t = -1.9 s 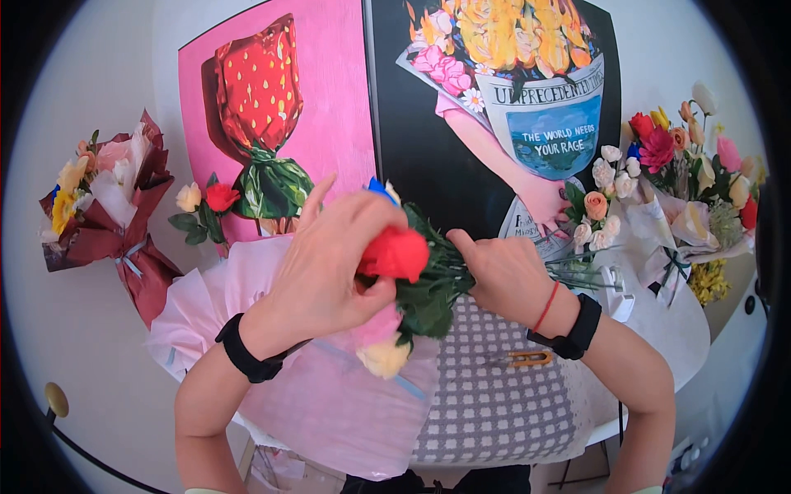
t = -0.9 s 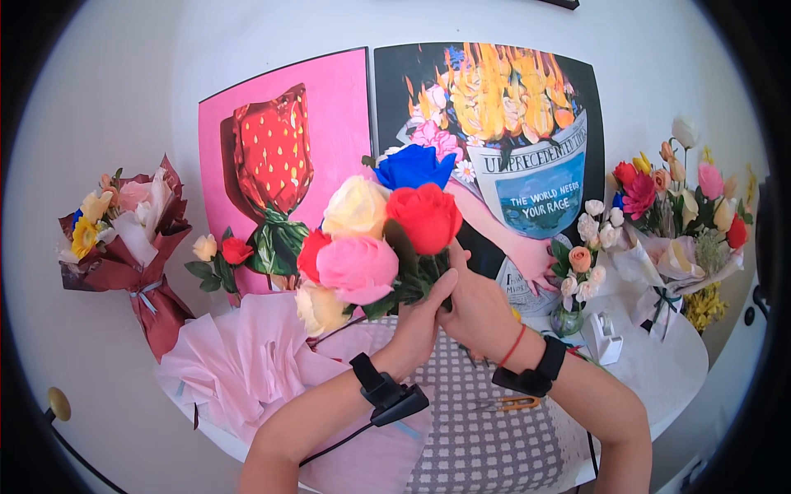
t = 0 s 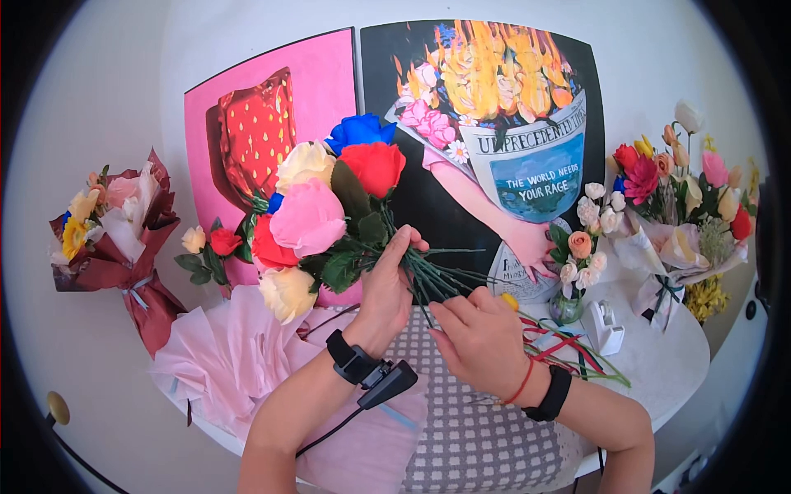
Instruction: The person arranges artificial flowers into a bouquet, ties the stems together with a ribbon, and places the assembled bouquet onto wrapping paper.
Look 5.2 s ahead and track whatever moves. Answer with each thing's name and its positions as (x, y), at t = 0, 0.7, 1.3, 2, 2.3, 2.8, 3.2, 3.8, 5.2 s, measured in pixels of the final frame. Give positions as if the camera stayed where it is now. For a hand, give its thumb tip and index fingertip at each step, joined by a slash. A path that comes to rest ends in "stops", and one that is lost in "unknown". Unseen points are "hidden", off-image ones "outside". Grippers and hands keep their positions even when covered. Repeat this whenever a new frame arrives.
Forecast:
bouquet of multicolored roses: (340, 225) (350, 224) (334, 219) (346, 229) (317, 223) (337, 229) (366, 240) (368, 240) (336, 226)
red rose stem: (372, 170) (416, 170) (490, 123) (397, 168) (355, 173) (391, 114) (414, 147) (402, 135) (368, 133)
left hand: (405, 227)/(407, 237) (421, 241)/(419, 234) (403, 233)/(402, 251) (408, 248)/(417, 246) (379, 229)/(387, 228) (404, 245)/(404, 242) (439, 272)/(435, 267) (434, 260)/(427, 258) (395, 239)/(398, 242)
right hand: (440, 333)/(438, 311) (435, 355)/(437, 324) (480, 320)/(477, 290) (436, 316)/(436, 297) (423, 327)/(429, 304) (454, 296)/(449, 294) (445, 302)/(445, 309) (456, 302)/(457, 302) (494, 255)/(502, 260)

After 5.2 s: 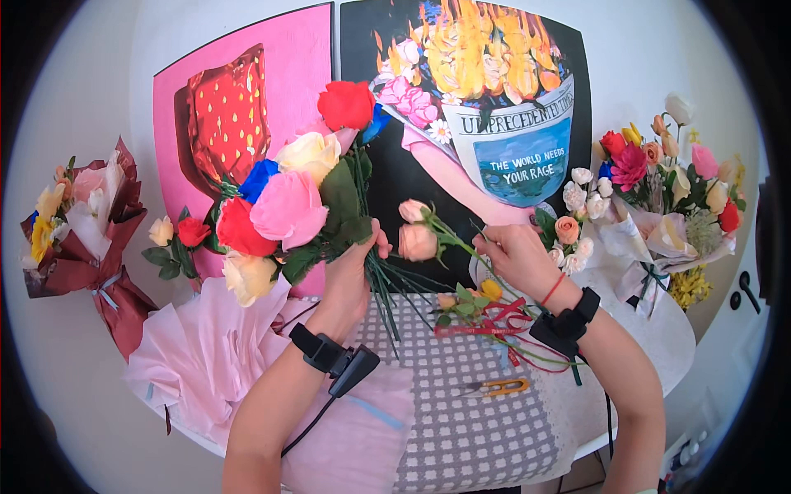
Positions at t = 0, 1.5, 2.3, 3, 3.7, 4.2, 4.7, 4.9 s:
bouquet of multicolored roses: (309, 210) (327, 209) (361, 209) (366, 220) (403, 211) (419, 228) (390, 206) (375, 201)
red rose stem: (346, 107) (358, 101) (428, 116) (443, 148) (516, 158) (555, 186) (497, 144) (464, 122)
peach rose sprig with two blooms: (439, 237) (375, 168) (445, 185) (476, 224) (538, 256) (567, 294) (539, 251) (508, 222)
left hand: (374, 223)/(378, 227) (389, 235)/(395, 228) (421, 255)/(421, 266) (409, 254)/(409, 265) (412, 256)/(410, 265) (423, 253)/(420, 262) (419, 251)/(417, 259) (408, 251)/(407, 260)
right hand: (481, 240)/(489, 246) (401, 192)/(401, 220) (460, 159)/(464, 96) (457, 148)/(447, 131) (555, 85)/(460, 76) (476, 117)/(431, 98) (501, 138)/(461, 111) (482, 257)/(472, 243)

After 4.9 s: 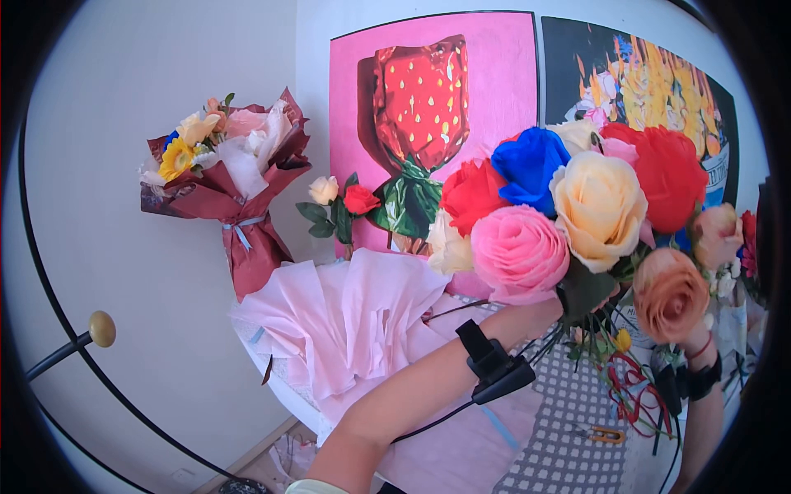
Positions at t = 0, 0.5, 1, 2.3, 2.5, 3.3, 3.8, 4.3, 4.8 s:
bouquet of multicolored roses: (581, 228) (556, 198) (563, 195) (561, 224) (569, 258) (571, 282) (542, 257) (520, 225) (516, 228)
red rose stem: (667, 179) (622, 118) (641, 122) (619, 198) (647, 263) (616, 341) (578, 233) (556, 182) (548, 197)
peach rose sprig with two blooms: (680, 282) (648, 193) (672, 209) (631, 289) (647, 341) (608, 393) (601, 316) (588, 262) (578, 271)
peach rose sprig with two blooms: hidden (594, 348) (594, 348) hidden hidden hidden hidden (612, 354) (629, 319)
left hand: (598, 284)/(591, 291) (600, 245)/(588, 276) (603, 254)/(597, 266) (576, 271)/(583, 272) (538, 312)/(550, 306) (565, 319)/(572, 306) (570, 329)/(577, 319) (564, 279)/(555, 292) (552, 287)/(548, 278)
right hand: (642, 307)/(635, 291) (598, 372)/(596, 362) (616, 387)/(616, 379) (557, 327)/(560, 300) (576, 352)/(578, 325) (569, 342)/(572, 317) (557, 339)/(566, 304) (611, 380)/(623, 371) (633, 344)/(633, 343)

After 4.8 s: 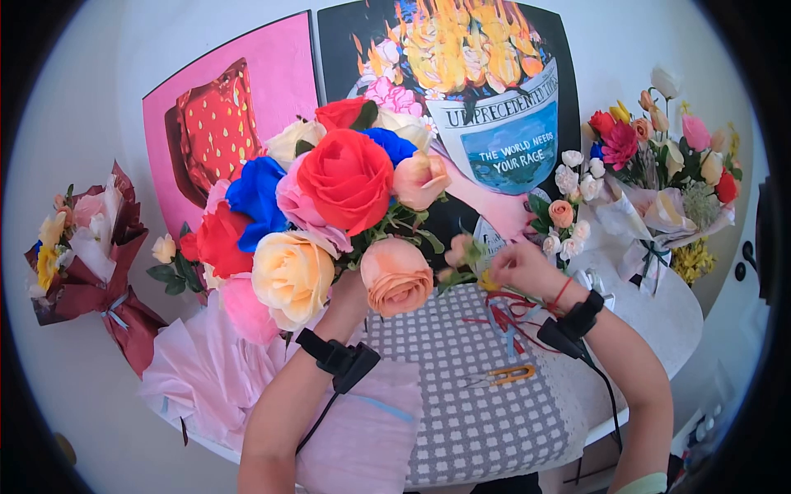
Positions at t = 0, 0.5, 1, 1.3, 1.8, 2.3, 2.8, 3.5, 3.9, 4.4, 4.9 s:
bouquet of multicolored roses: (324, 222) (317, 220) (334, 240) (389, 277) (407, 295) (408, 294) (384, 278) (386, 274) (384, 278) (390, 280) (370, 264)
red rose stem: (346, 182) (329, 187) (353, 258) (449, 348) (461, 386) (429, 372) (378, 339) (363, 340) (355, 349) (361, 347) (347, 308)
peach rose sprig with two blooms: (403, 237) (391, 242) (407, 313) (482, 390) (508, 407) (474, 414) (433, 390) (421, 394) (417, 404) (424, 399) (415, 362)
peach rose sprig with two blooms: (476, 262) (521, 140) (523, 117) (516, 110) (451, 142) (421, 157) (411, 147) (426, 147) (479, 136) (436, 108) (383, 122)
left hand: (380, 262)/(376, 256) (379, 246)/(380, 240) (367, 244)/(376, 227) (380, 245)/(387, 226) (390, 248)/(397, 228) (401, 251)/(406, 230) (412, 246)/(416, 222) (427, 238)/(432, 213) (429, 243)/(433, 217) (437, 249)/(440, 223) (425, 252)/(427, 226)
right hand: (495, 282)/(496, 281) (490, 176)/(491, 174) (471, 138)/(477, 136) (486, 132)/(495, 128) (451, 192)/(435, 158) (458, 185)/(441, 179) (440, 236)/(420, 236) (490, 236)/(461, 228) (499, 215)/(466, 206) (459, 177)/(465, 172) (430, 237)/(422, 199)

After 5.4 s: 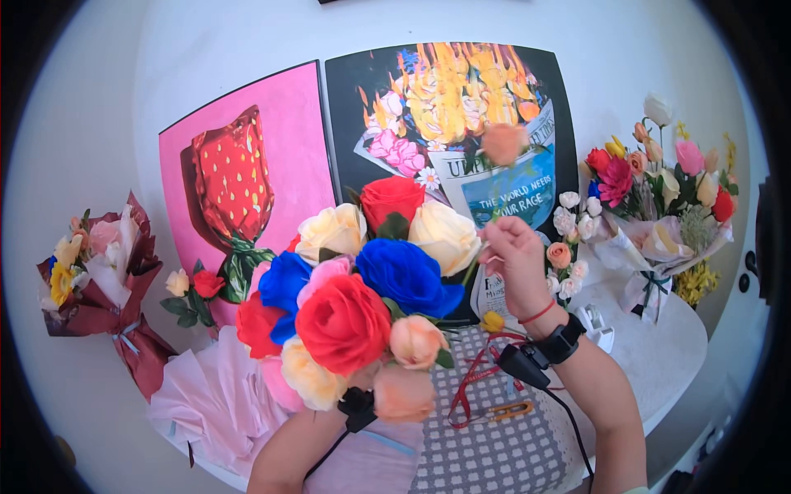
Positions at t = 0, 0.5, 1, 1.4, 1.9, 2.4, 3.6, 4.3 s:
bouquet of multicolored roses: (358, 303) (335, 283) (349, 284) (357, 278) (358, 278) (350, 272) (368, 288) (375, 307)
red rose stem: (342, 324) (298, 276) (331, 259) (344, 253) (344, 252) (362, 226) (465, 276) (465, 336)
peach rose sprig with two blooms: (409, 370) (355, 330) (372, 317) (372, 318) (365, 327) (388, 292) (468, 354) (455, 392)
peach rose sprig with two blooms: (504, 179) (452, 298) (452, 292) (458, 283) (434, 309) (449, 268) (522, 285) hidden
left hand: (423, 307)/(424, 280) (379, 307)/(392, 289) (377, 303)/(390, 291) (380, 305)/(390, 291) (388, 311)/(392, 295) (398, 311)/(395, 294) (361, 349)/(389, 350) (352, 360)/(385, 349)
right hand: (488, 228)/(487, 229) (433, 299)/(430, 292) (412, 329)/(415, 294) (415, 310)/(415, 286) (411, 307)/(413, 295) (414, 319)/(423, 291) (529, 268)/(531, 229) (489, 339)/(482, 325)

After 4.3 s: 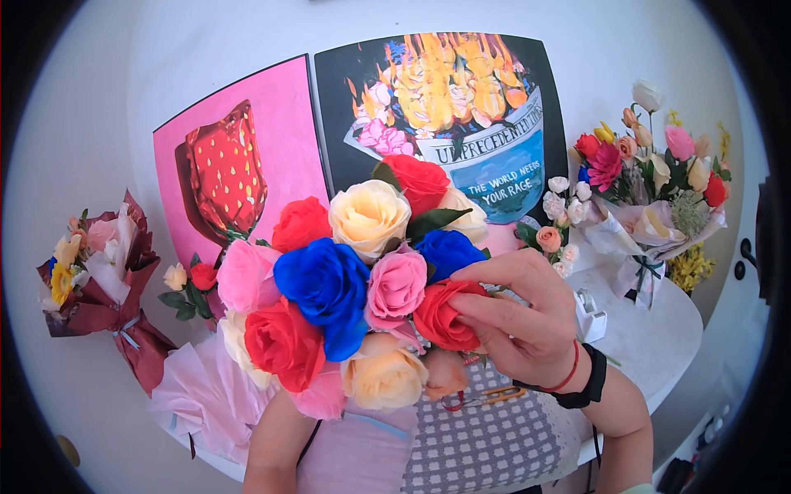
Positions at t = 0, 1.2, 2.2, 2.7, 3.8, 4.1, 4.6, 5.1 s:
bouquet of multicolored roses: (365, 290) (392, 319) (365, 280) (379, 304) (412, 298) (416, 303) (419, 304) hidden
red rose stem: (451, 315) hidden (432, 275) (444, 334) (513, 279) (528, 287) (516, 326) hidden
peach rose sprig with two blooms: (445, 373) hidden (475, 337) (483, 373) hidden hidden hidden hidden
peach rose sprig with two blooms: hidden hidden (505, 250) (516, 310) (551, 255) (550, 245) (553, 283) hidden
left hand: (343, 342)/(376, 332) (363, 300)/(385, 272) (336, 347)/(360, 305) (378, 338)/(396, 297) (336, 271)/(363, 234) (345, 257)/(371, 222) (315, 267)/(346, 233) (336, 267)/(355, 244)
right hand: (473, 316)/(462, 300) (394, 392)/(350, 335) unknown

